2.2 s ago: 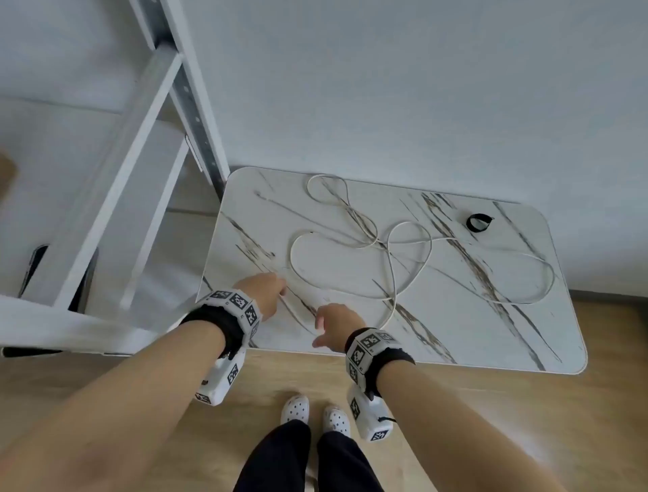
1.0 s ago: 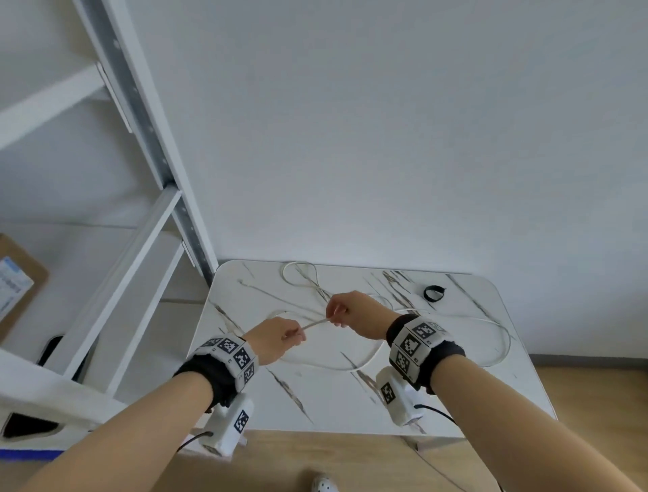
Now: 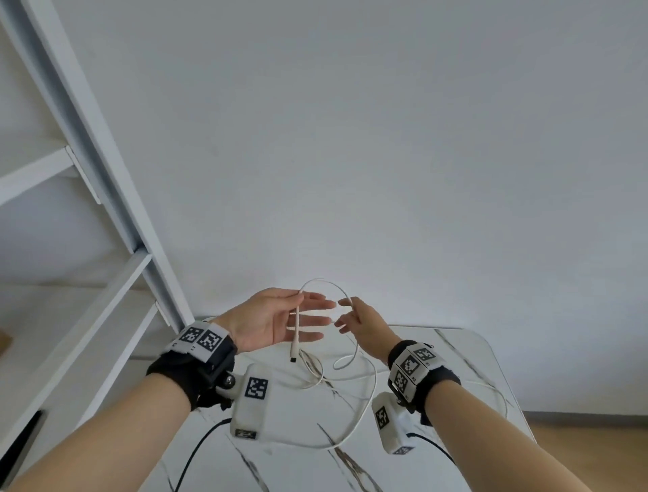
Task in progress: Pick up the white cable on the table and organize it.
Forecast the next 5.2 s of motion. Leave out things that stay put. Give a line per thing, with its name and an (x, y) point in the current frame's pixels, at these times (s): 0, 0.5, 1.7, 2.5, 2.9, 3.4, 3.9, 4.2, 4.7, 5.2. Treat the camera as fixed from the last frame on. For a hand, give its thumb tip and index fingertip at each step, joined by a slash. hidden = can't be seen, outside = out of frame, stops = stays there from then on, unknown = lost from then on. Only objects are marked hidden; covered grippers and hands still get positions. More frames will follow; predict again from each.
white cable: (329, 355) (301, 351) (298, 356) (309, 369) (303, 364) (283, 325) (280, 321) (279, 328) (290, 343) (288, 349)
left hand: (306, 296)/(327, 302) (285, 262)/(300, 265) (280, 273)/(300, 270) (299, 316)/(312, 341) (296, 284)/(322, 302) (262, 225)/(288, 225) (268, 242)/(290, 244) (281, 268)/(300, 277) (286, 298)/(293, 326) (288, 317)/(267, 332)
right hand: (344, 315)/(338, 306) (313, 317)/(307, 314) (305, 313)/(297, 311) (310, 296)/(306, 292) (306, 302)/(300, 312) (298, 347)/(289, 337) (299, 322)/(296, 326) (291, 307)/(286, 308) (297, 303)/(293, 303) (293, 309)/(288, 306)

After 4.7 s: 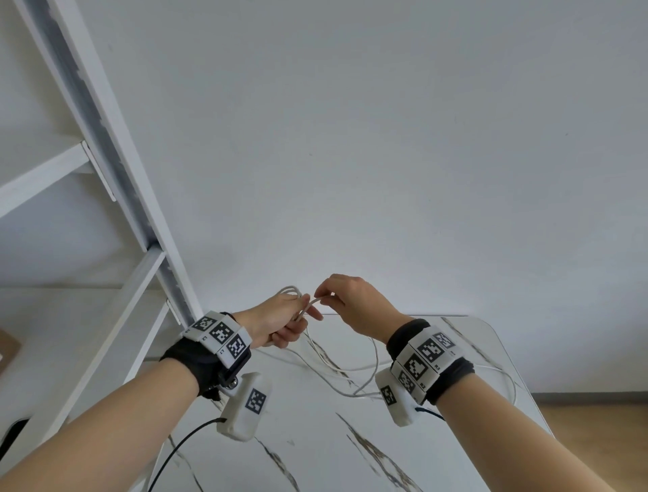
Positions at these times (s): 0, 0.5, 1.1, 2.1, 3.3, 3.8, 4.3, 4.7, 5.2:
white cable: (314, 335) (313, 340) (296, 299) (298, 321) (300, 294) (296, 276) (287, 298) (297, 322) (304, 330)
left hand: (311, 290)/(319, 317) (317, 308)/(302, 322) (292, 225)/(312, 224) (304, 274)/(315, 292) (310, 241)/(332, 255) (282, 223)/(309, 222) (295, 255)/(309, 258) (301, 279)/(309, 293) (316, 313)/(312, 333)
right hand: (323, 295)/(318, 295) (318, 300)/(312, 299) (301, 334)/(296, 337) (306, 294)/(293, 289) (331, 313)/(314, 304) (337, 324)/(318, 303) (317, 320)/(300, 307) (321, 305)/(307, 300) (333, 276)/(326, 279)

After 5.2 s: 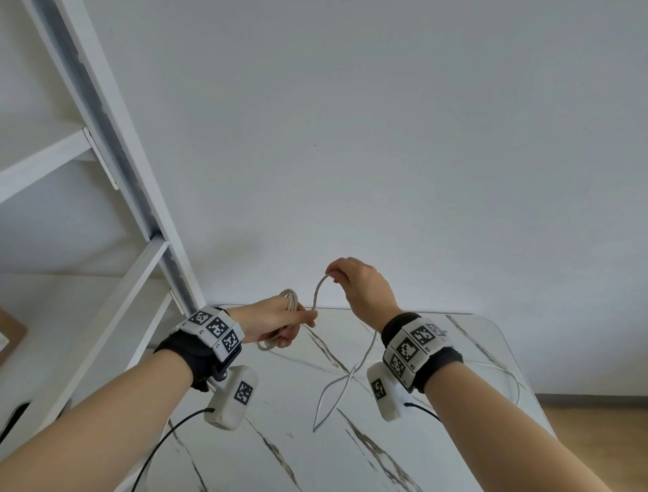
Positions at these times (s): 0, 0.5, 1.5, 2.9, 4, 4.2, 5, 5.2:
white cable: (304, 325) (310, 324) (301, 319) (299, 291) (307, 323) (308, 324) (314, 320) (312, 298)
left hand: (317, 307)/(312, 327) (314, 318)/(294, 319) (322, 300)/(322, 325) (310, 258)/(317, 271) (315, 330)/(316, 340) (321, 303)/(305, 322) (332, 287)/(334, 308) (318, 255)/(344, 266)
right hand: (335, 270)/(328, 273) (327, 298)/(325, 294) (326, 299)/(323, 305) (322, 315)/(311, 313) (375, 298)/(369, 300) (373, 311)/(368, 314) (334, 314)/(331, 323) (329, 316)/(330, 323)

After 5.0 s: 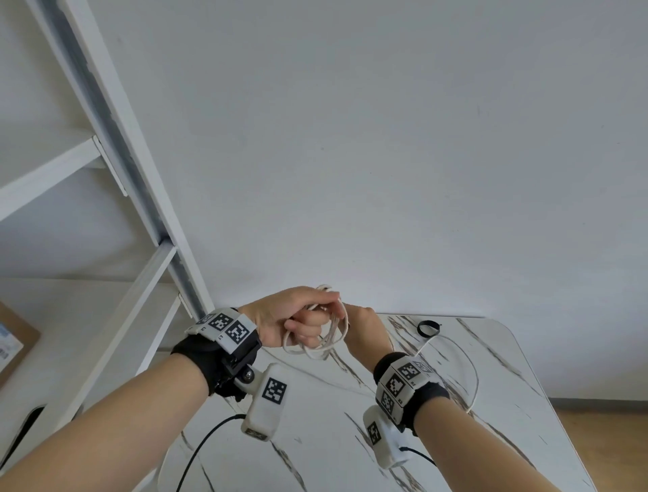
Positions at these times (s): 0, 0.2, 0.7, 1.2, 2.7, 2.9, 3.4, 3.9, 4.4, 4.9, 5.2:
white cable: (322, 327) (320, 304) (297, 274) (287, 277) (309, 346) (307, 345) (304, 333) (303, 274) (294, 273) (303, 308) (307, 325)
left hand: (340, 293)/(343, 315) (326, 261)/(353, 272) (287, 225)/(299, 225) (289, 233)/(294, 229) (336, 317)/(328, 337) (329, 322)/(318, 332) (314, 304)/(295, 310) (302, 229)/(305, 237) (303, 240)/(307, 250) (325, 276)/(320, 305) (329, 277)/(329, 322)
right hand: (342, 319)/(339, 329) (338, 321)/(338, 329) (330, 333)/(332, 327) (335, 326)/(330, 323) (333, 300)/(329, 296) (330, 302)/(323, 295) (318, 303)/(313, 300) (332, 335)/(320, 328) (334, 319)/(322, 316) (331, 297)/(326, 293) (336, 298)/(329, 295)

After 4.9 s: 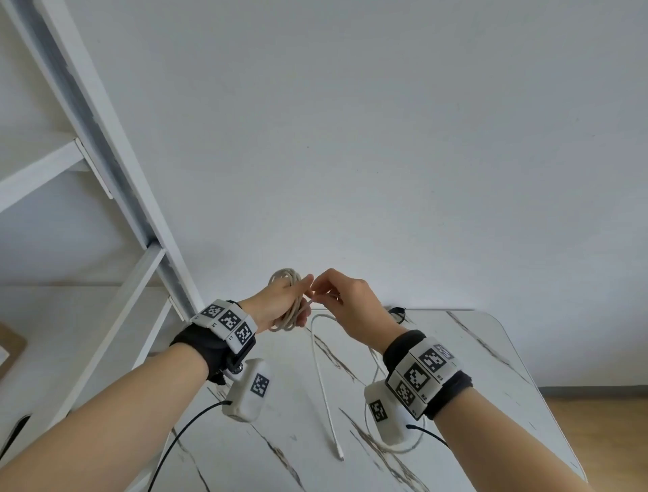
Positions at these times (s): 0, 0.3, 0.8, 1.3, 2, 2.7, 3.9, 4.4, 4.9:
white cable: (294, 304) (298, 321) (306, 323) (305, 270) (280, 270) (284, 302) (298, 324) (293, 327) (279, 303)
left hand: (314, 272)/(311, 301) (318, 272)/(320, 317) (324, 298)/(324, 312) (311, 229)/(319, 245) (285, 235)/(291, 246) (309, 286)/(308, 306) (317, 316)/(308, 327) (307, 319)/(301, 329) (289, 284)/(285, 298)
right hand: (320, 293)/(316, 289) (325, 294)/(319, 290) (330, 289)/(324, 289) (319, 317)/(315, 316) (321, 323)/(310, 323) (313, 312)/(311, 306) (338, 289)/(378, 269) (344, 302)/(367, 275) (360, 322)/(358, 328)

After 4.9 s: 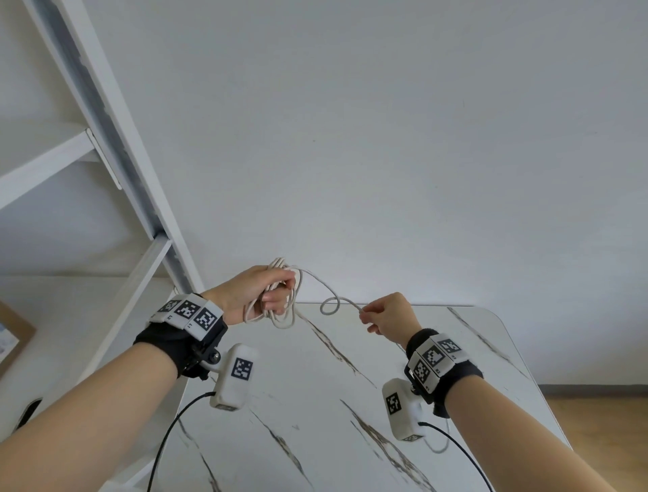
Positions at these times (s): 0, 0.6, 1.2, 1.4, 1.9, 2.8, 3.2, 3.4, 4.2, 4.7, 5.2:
white cable: (283, 294) (279, 289) (288, 278) (290, 281) (296, 297) (290, 257) (292, 254) (290, 270) (301, 308) (313, 326) (340, 291)
left hand: (294, 275)/(290, 288) (288, 268)/(286, 281) (298, 252)/(297, 266) (300, 254)/(298, 268) (308, 261)/(286, 274) (294, 225)/(297, 229) (293, 222)/(299, 228) (312, 253)/(321, 270) (322, 282)/(321, 295) (339, 289)/(331, 309) (342, 248)/(334, 264)
right hand: (362, 314)/(360, 320) (354, 294)/(345, 295) (336, 338)/(323, 335) (325, 309)/(309, 323) (340, 281)/(325, 285) (322, 309)/(311, 301) (336, 303)/(318, 301) (337, 294)/(320, 287) (331, 297)/(330, 286) (342, 282)/(337, 276) (358, 300)/(351, 314)

